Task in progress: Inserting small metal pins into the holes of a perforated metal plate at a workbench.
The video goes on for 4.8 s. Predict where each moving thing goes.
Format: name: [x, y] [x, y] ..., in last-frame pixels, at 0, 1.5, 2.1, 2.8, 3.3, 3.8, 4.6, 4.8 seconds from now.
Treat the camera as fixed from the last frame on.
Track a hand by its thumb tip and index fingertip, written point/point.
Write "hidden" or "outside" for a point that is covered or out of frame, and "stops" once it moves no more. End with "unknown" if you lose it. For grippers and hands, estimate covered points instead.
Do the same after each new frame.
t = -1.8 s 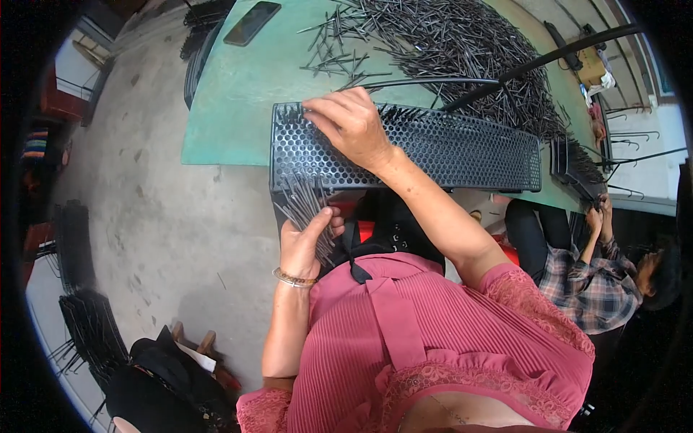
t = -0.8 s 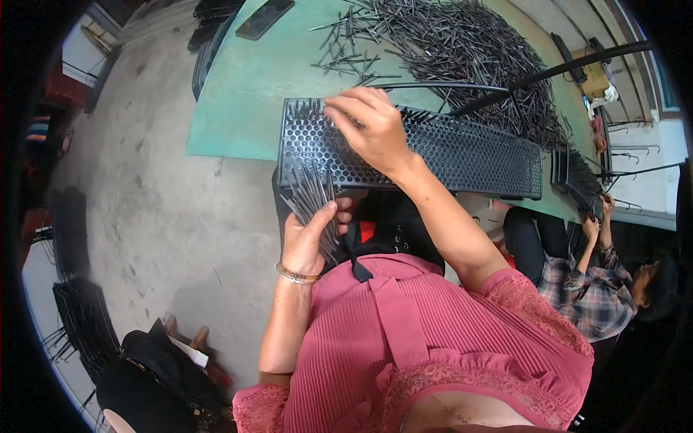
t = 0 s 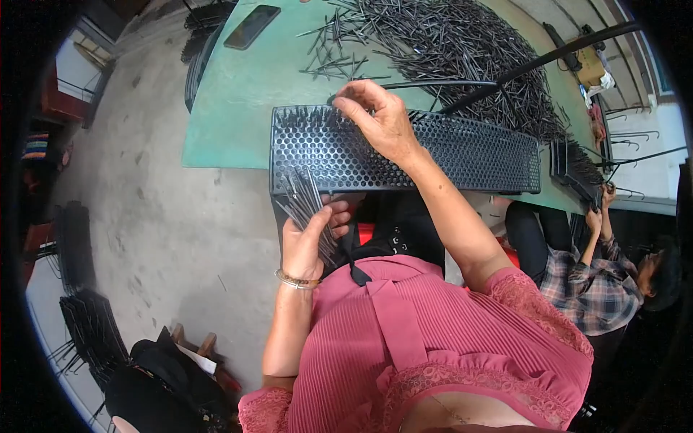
bundle of thin metal pins: [307, 210] [302, 208] [298, 210] stops
left hand: [326, 208]/[327, 199] [320, 205]/[323, 197] [313, 209]/[318, 203] [314, 209]/[321, 207] [302, 201]/[308, 192] [308, 207]/[314, 201] stops
right hand: [340, 104]/[343, 97] [312, 169]/[315, 162] [294, 103]/[292, 88] [282, 128]/[276, 117] [296, 164]/[296, 163] [300, 100]/[297, 91] [293, 126]/[285, 109] [291, 126]/[286, 113]

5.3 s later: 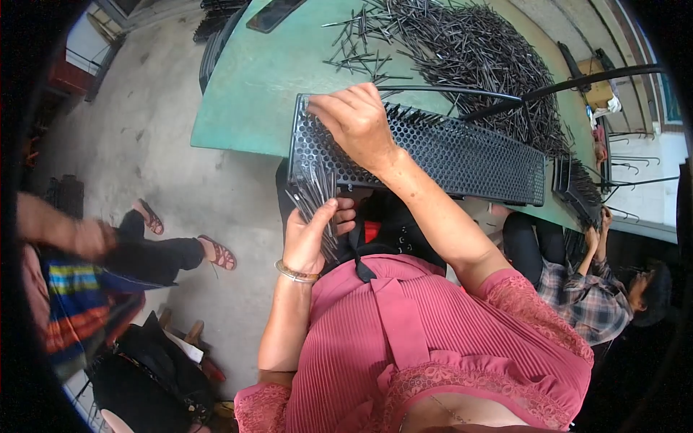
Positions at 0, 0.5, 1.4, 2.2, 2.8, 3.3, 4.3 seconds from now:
bundle of thin metal pins: [315, 200] [313, 197] [321, 203] [322, 200] [330, 203] stops
left hand: [332, 201]/[338, 197] [330, 196]/[335, 187] [338, 201]/[341, 196] [339, 198]/[344, 192] [347, 198]/[351, 191] [346, 205]/[349, 197] [346, 203]/[353, 199]
right hand: [315, 114]/[316, 103] [332, 164]/[334, 155] [339, 104]/[341, 95] [352, 116]/[349, 105] [383, 103]/[380, 98] [361, 106]/[362, 98] [361, 111]/[363, 104]

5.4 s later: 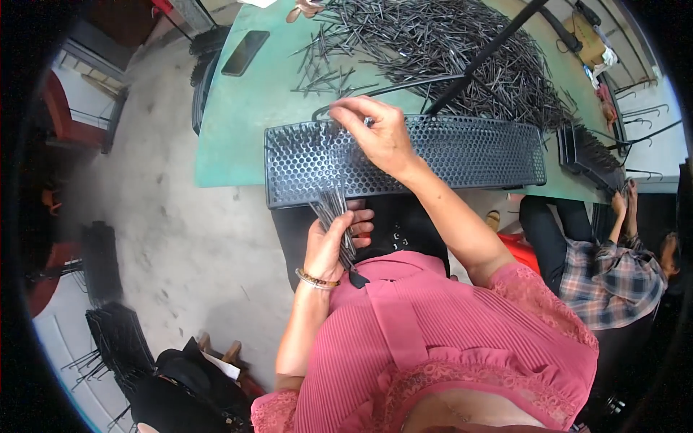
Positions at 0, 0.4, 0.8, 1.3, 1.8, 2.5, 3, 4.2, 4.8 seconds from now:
bundle of thin metal pins: [336, 219] [344, 216] [347, 214] [347, 217] [346, 218] [340, 212] [342, 212] [352, 214] [347, 207]
left hand: [347, 212]/[355, 205] [358, 211]/[365, 206] [361, 211]/[367, 209] [362, 214]/[368, 208] [357, 209]/[366, 205] [354, 206]/[361, 203] [350, 206]/[362, 205] [364, 210]/[372, 207] [355, 204]/[367, 205]
right hand: [342, 115]/[337, 108] [350, 109]/[348, 102] [340, 127]/[339, 117] [346, 123]/[346, 112] [340, 131]/[342, 120] [353, 150]/[350, 152] [325, 126]/[322, 108] [372, 101]/[371, 101] [365, 152]/[365, 156]

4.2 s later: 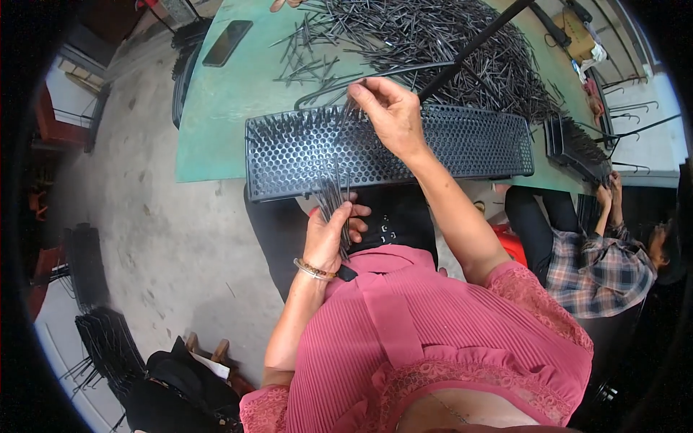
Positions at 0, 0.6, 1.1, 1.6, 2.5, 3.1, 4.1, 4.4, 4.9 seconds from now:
right hand: [354, 90]/[353, 90] [347, 142]/[347, 147] [348, 98]/[346, 90] [334, 118]/[331, 104] [376, 122]/[371, 121] [367, 96]/[371, 89] [355, 109]/[356, 100] [364, 110]/[364, 101] [344, 134]/[340, 129]

